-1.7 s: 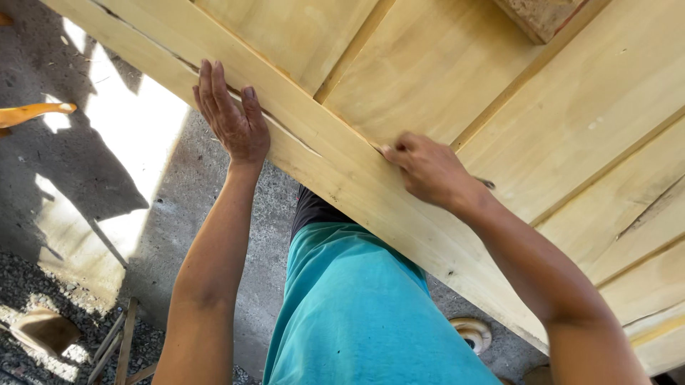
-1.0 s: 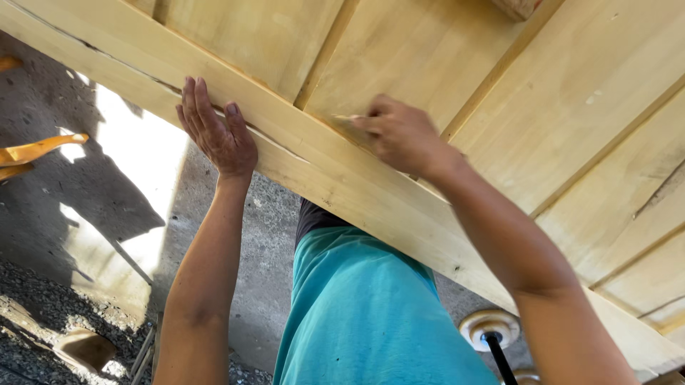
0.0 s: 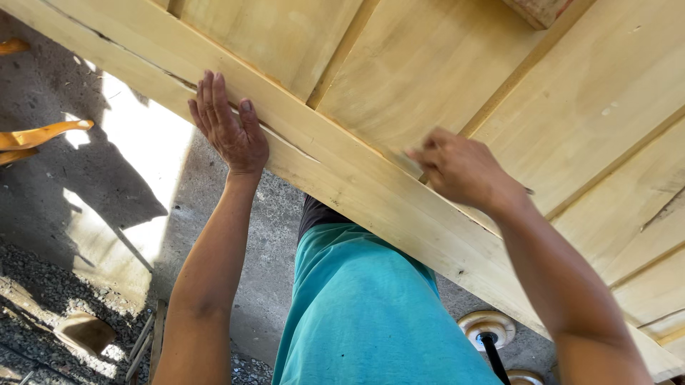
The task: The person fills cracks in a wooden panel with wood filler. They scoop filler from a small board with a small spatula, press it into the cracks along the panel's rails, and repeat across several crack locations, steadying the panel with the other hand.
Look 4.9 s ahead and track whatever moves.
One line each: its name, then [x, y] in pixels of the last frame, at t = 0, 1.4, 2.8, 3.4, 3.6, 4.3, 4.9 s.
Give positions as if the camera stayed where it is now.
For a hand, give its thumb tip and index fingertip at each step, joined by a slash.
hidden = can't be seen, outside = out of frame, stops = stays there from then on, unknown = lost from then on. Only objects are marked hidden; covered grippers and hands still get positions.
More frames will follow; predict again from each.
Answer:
thin metal spatula: [467, 171] [523, 68] [464, 120] [464, 184] [467, 184] [455, 183] [455, 165]
right hand: [414, 160]/[398, 155] [510, 71]/[513, 47] [460, 120]/[448, 106] [435, 179]/[411, 170] [437, 179]/[418, 171] [422, 175]/[408, 171] [425, 175]/[403, 157]

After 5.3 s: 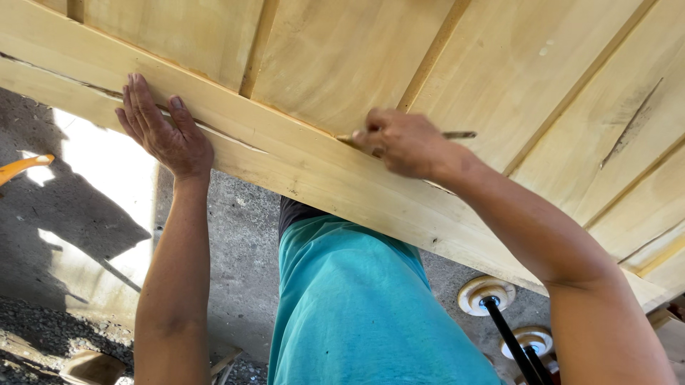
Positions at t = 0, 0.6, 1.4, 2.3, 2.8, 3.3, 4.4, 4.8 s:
thin metal spatula: [407, 137] [402, 146] [413, 161] [426, 153] [441, 150] [434, 20] [266, 77] [298, 112]
left hand: [173, 98]/[138, 76] [173, 98]/[137, 76] [172, 99]/[138, 77] [171, 100]/[140, 78] [181, 102]/[153, 79] [138, 102]/[97, 46] [273, 67]/[291, 70] [321, 132]/[339, 137]
right hand: [376, 145]/[361, 144] [373, 149]/[359, 147] [383, 157]/[362, 151] [380, 151]/[362, 145] [412, 135]/[400, 122] outside [275, 100]/[318, 74] [404, 193]/[435, 193]

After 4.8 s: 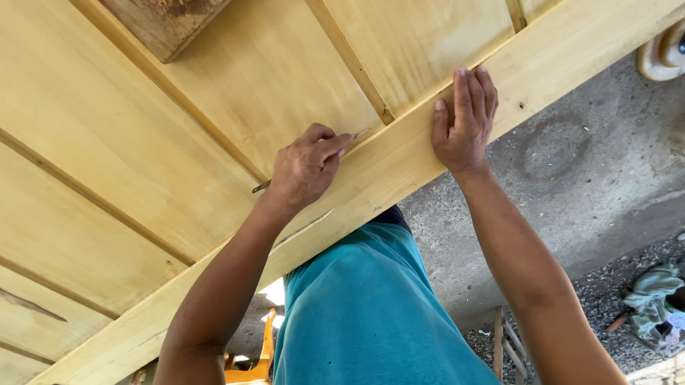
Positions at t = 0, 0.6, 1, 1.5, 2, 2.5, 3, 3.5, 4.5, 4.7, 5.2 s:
thin metal spatula: [308, 160] [313, 153] [321, 158] [322, 158] [318, 163] [320, 160] [265, 209] [297, 106] [274, 3] [275, 49] [498, 143]
left hand: [334, 151]/[347, 138] [343, 152]/[359, 137] [350, 155]/[364, 138] [356, 155]/[370, 135] [352, 162]/[364, 140] [353, 154]/[367, 134] [288, 199]/[295, 181] [225, 222]/[214, 211] [193, 268]/[192, 268] unknown
right hand: [442, 100]/[464, 67] [442, 103]/[464, 69] [445, 102]/[467, 68] [448, 100]/[469, 67] [450, 100]/[468, 67] [450, 100]/[468, 69] [442, 109]/[460, 77] [292, 111]/[274, 80] [221, 1]/outside [254, 45]/[246, 24] [497, 150]/[488, 134]

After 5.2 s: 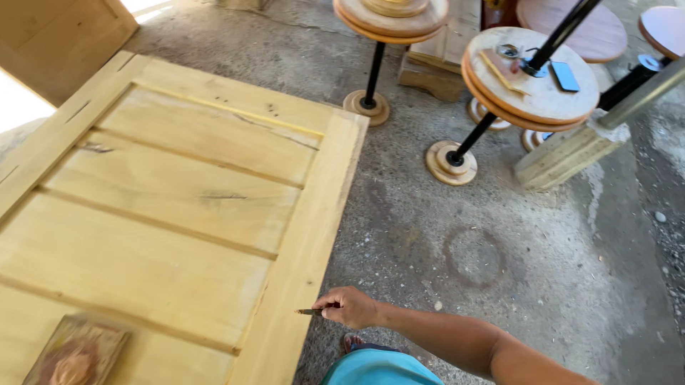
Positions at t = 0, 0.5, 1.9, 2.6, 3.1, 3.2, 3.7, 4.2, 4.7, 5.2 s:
thin metal spatula: [324, 311] [321, 270] [225, 263] [256, 281] [238, 288] [241, 289] [241, 302] [246, 299] [237, 303] [244, 307]
right hand: [326, 315]/[317, 311] [319, 273]/[309, 271] [225, 266]/[217, 272] [256, 301]/[257, 310] [246, 310]/[252, 319] [245, 313]/[251, 323] [242, 323]/[247, 333] [244, 326]/[248, 338] [240, 328]/[240, 343] [244, 327]/[247, 342]

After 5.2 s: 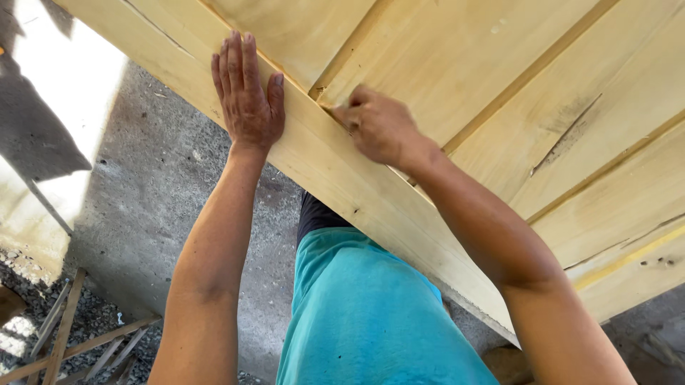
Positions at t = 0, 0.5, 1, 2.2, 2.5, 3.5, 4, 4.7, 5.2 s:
thin metal spatula: [380, 128] [386, 132] [403, 136] [413, 164] [431, 159] [459, 160] [408, 144] [447, 189] [441, 193]
right hand: [355, 122]/[336, 115] [354, 127]/[340, 122] [369, 139]/[357, 132] [403, 167]/[383, 151] [408, 158]/[388, 147] [408, 153]/[391, 155] [384, 137]/[367, 131] [410, 176]/[394, 174] [412, 178]/[395, 170]

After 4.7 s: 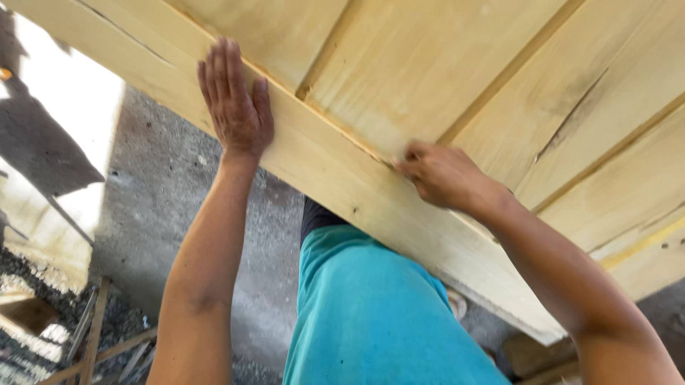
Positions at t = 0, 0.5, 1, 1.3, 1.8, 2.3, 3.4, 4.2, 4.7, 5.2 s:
thin metal spatula: [444, 179] [438, 183] [387, 153] [423, 161] [427, 179] [405, 9] [258, 10] [334, 116] [334, 95] [323, 111]
left hand: [260, 77]/[230, 42] [263, 80]/[233, 46] [263, 80]/[236, 47] [263, 79]/[235, 44] [260, 81]/[235, 47] [231, 61]/[206, 9] [239, 23]/[262, 29] [346, 144]/[363, 153] [352, 141]/[368, 153] [334, 134]/[361, 146]
right hand: [405, 168]/[389, 167] [408, 170]/[390, 163] [365, 143]/[347, 136] [392, 149]/[378, 141] [400, 169]/[382, 163] outside [259, 22]/outside [426, 202]/[458, 217] [428, 204]/[459, 218] [432, 207]/[461, 218]

